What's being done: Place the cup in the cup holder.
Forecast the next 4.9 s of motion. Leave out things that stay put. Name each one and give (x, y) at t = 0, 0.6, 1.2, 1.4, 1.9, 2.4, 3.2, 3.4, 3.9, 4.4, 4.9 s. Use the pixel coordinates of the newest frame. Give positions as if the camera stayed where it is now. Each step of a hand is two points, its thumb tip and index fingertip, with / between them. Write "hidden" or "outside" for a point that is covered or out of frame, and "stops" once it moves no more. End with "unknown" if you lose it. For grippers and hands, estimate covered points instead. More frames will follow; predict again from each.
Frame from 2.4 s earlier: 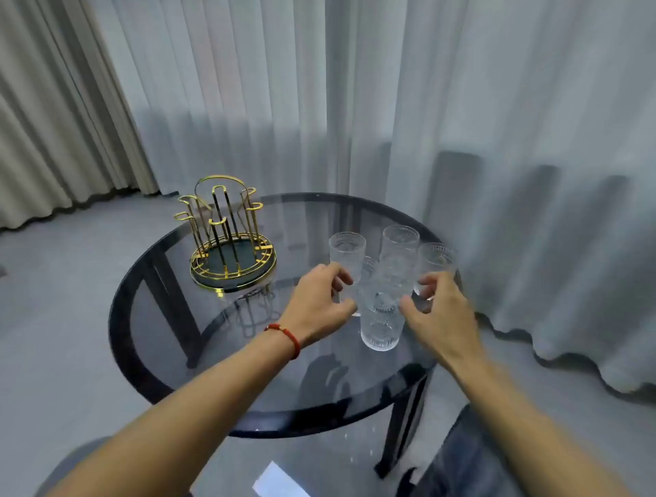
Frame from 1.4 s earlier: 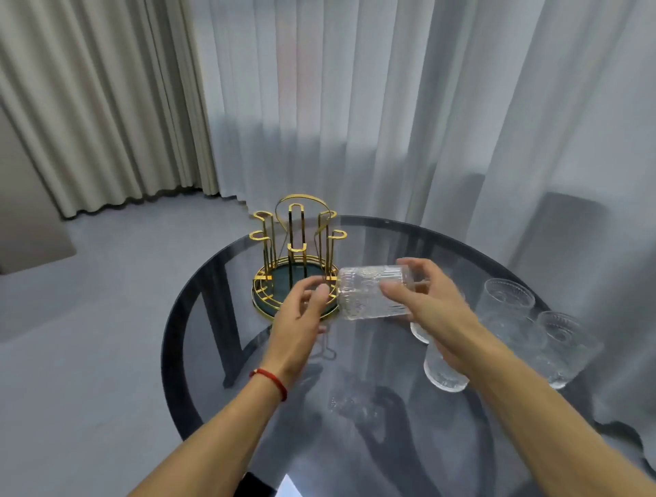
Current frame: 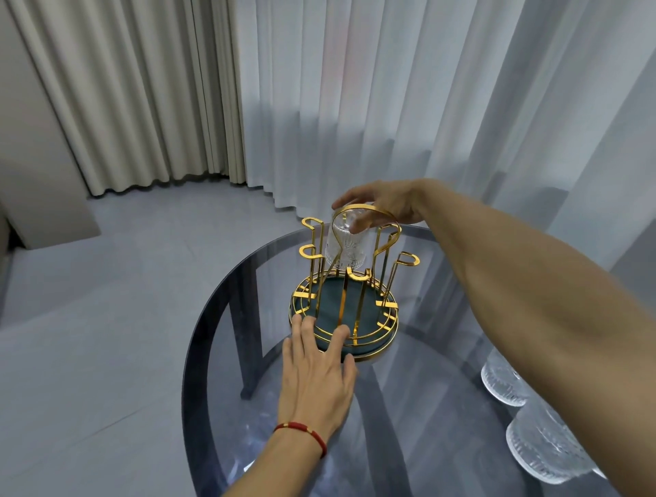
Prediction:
clear ribbed glass cup: (547, 441) (547, 441) (553, 441) (534, 425) (470, 400) (503, 298) (306, 217) (308, 242) (311, 247) stops
clear ribbed glass cup: (506, 377) (506, 377) (506, 377) (506, 377) (506, 377) (506, 377) (506, 377) (507, 375) (510, 371) (512, 367) (493, 351)
left hand: (347, 352)/(345, 331) (363, 344)/(350, 342) (461, 403)/(461, 402) (564, 448)/(523, 400) (487, 391)/(446, 351) (362, 357)/(357, 339) (355, 365)/(345, 332) (354, 365)/(344, 331) (355, 362)/(345, 332) (414, 388)/(417, 359) (453, 412)/(448, 352)
right hand: (351, 231)/(333, 210) (478, 293)/(473, 295) (543, 445)/(575, 380) (523, 475)/(543, 382) (496, 420)/(494, 346) (516, 292)/(542, 255) (292, 205)/(304, 175) (293, 238)/(299, 204) (317, 223)/(317, 193) (503, 367)/(527, 336) (488, 376)/(495, 316)

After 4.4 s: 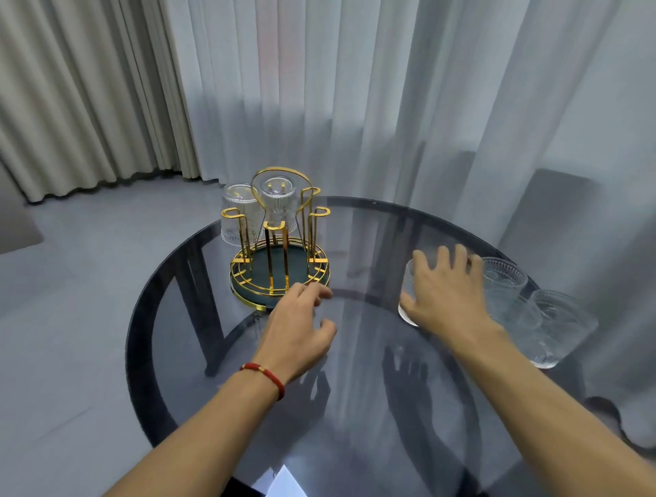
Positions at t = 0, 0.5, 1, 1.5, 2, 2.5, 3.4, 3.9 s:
clear ribbed glass cup: (415, 293) (398, 281) (355, 303) (367, 278) (359, 180) (318, 181) (313, 210) (313, 210)
left hand: (330, 316)/(332, 293) (361, 329)/(356, 283) (376, 319)/(338, 276) (353, 294)/(328, 270) (316, 316)/(303, 280) (315, 316)/(302, 280) (311, 317)/(302, 280) (355, 328)/(354, 296)
right hand: (405, 292)/(425, 266) (393, 301)/(396, 252) (368, 291)/(363, 263) (379, 268)/(381, 263) (354, 171)/(383, 146) (309, 177)/(324, 142) (338, 209)/(334, 181) (443, 313)/(439, 287)

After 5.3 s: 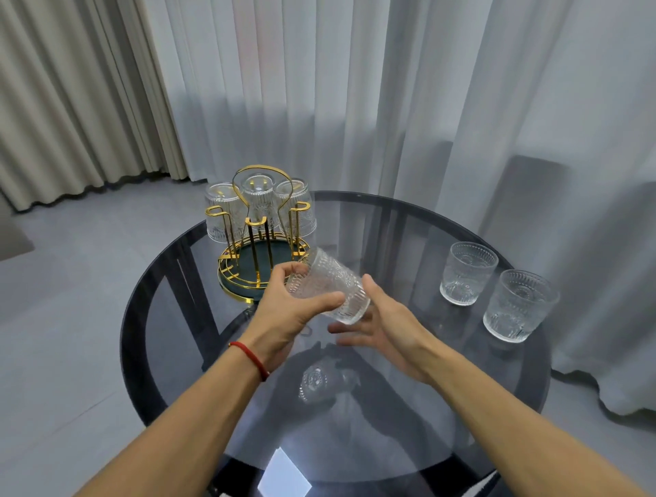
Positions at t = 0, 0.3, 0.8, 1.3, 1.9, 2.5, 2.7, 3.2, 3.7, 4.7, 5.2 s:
clear ribbed glass cup: (330, 287) (328, 269) (221, 189) (218, 227) (224, 235) stops
clear ribbed glass cup: (519, 305) (519, 305) (519, 305) (519, 305) (519, 305) (519, 305) (513, 305) (510, 304) (370, 319) (299, 215) (297, 231)
left hand: (346, 302)/(310, 265) (318, 313)/(294, 265) (292, 318)/(285, 276) (288, 318)/(283, 280) (288, 314)/(299, 284) (356, 323)/(357, 295) (361, 331)/(362, 299) (403, 335)/(387, 309) (370, 309)/(354, 288) (305, 308)/(301, 277) (306, 309)/(308, 289)
right hand: (359, 276)/(336, 291) (338, 258)/(353, 242) (211, 177)/(242, 140) (198, 214)/(231, 185) (234, 220)/(247, 193) (463, 284)/(479, 256) (484, 295)/(553, 265) (483, 292)/(510, 265) (392, 300)/(386, 264) (287, 200)/(313, 172) (273, 219)/(303, 186)

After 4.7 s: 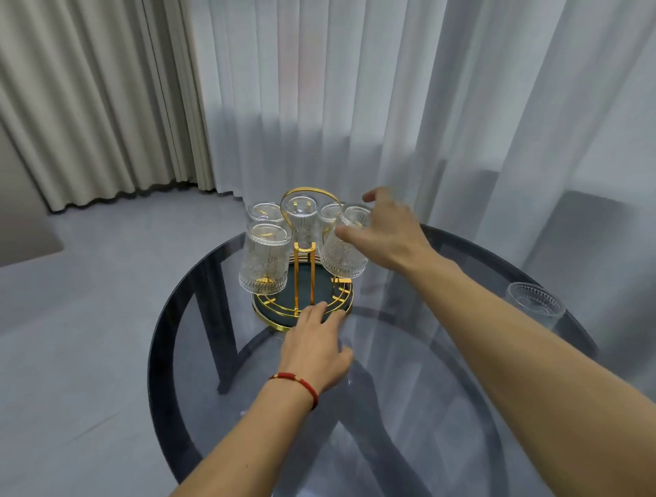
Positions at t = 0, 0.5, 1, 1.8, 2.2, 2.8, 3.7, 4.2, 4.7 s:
clear ribbed glass cup: (347, 242) (343, 258) (348, 260) stops
clear ribbed glass cup: (533, 309) (533, 309) (492, 318) (419, 334) (375, 332) (324, 227) (305, 271) stops
left hand: (345, 343)/(341, 307) (346, 344)/(347, 321) (364, 338)/(367, 314) (427, 344)/(391, 296) (389, 342)/(362, 299) (329, 363)/(329, 319) (331, 361)/(331, 326) (345, 352)/(330, 306) (345, 351)/(328, 307)
right hand: (337, 226)/(365, 198) (320, 244)/(351, 211) (479, 304)/(524, 275) (411, 367)/(419, 303) (394, 338)/(381, 318) (318, 231)/(325, 173) (297, 256)/(308, 223) (353, 266)/(346, 233) (362, 263)/(348, 235)

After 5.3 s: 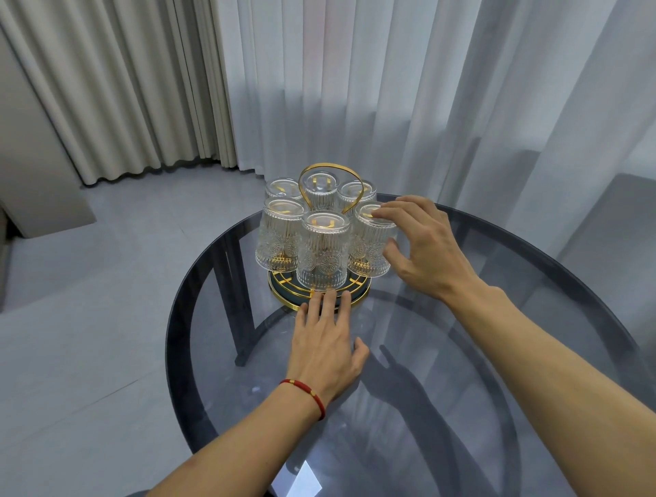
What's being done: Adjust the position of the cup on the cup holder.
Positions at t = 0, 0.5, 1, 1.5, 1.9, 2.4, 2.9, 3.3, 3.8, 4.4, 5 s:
clear ribbed glass cup: (321, 192) (321, 192) (321, 192) (321, 192) (321, 192) (321, 192) (317, 191) (316, 189) (306, 185) stops
right hand: (389, 243)/(376, 218) (393, 230)/(386, 206) (381, 169)/(353, 192) (383, 172)/(363, 188) (383, 171)/(364, 183) (331, 135)/(317, 158) (317, 128)/(316, 170) (316, 131)/(316, 168) (317, 127)/(313, 160) (273, 146)/(279, 187) (266, 144)/(272, 178)

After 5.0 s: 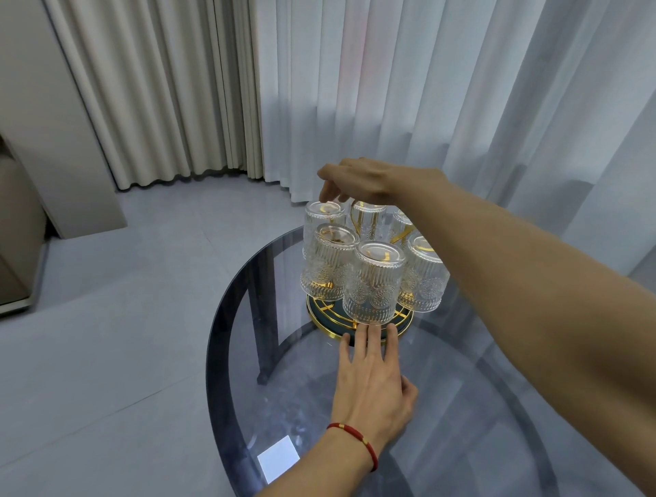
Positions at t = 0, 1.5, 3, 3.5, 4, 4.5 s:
left hand: (400, 376)/(387, 325) (402, 373)/(387, 322) (403, 375)/(387, 324) (401, 377)/(386, 330) (400, 380)/(388, 330) (395, 401)/(390, 351)
right hand: (323, 171)/(322, 203) (321, 252)/(349, 235) (366, 286)/(367, 239) (415, 258)/(397, 233) (443, 276)/(424, 246) (443, 277)/(429, 236)

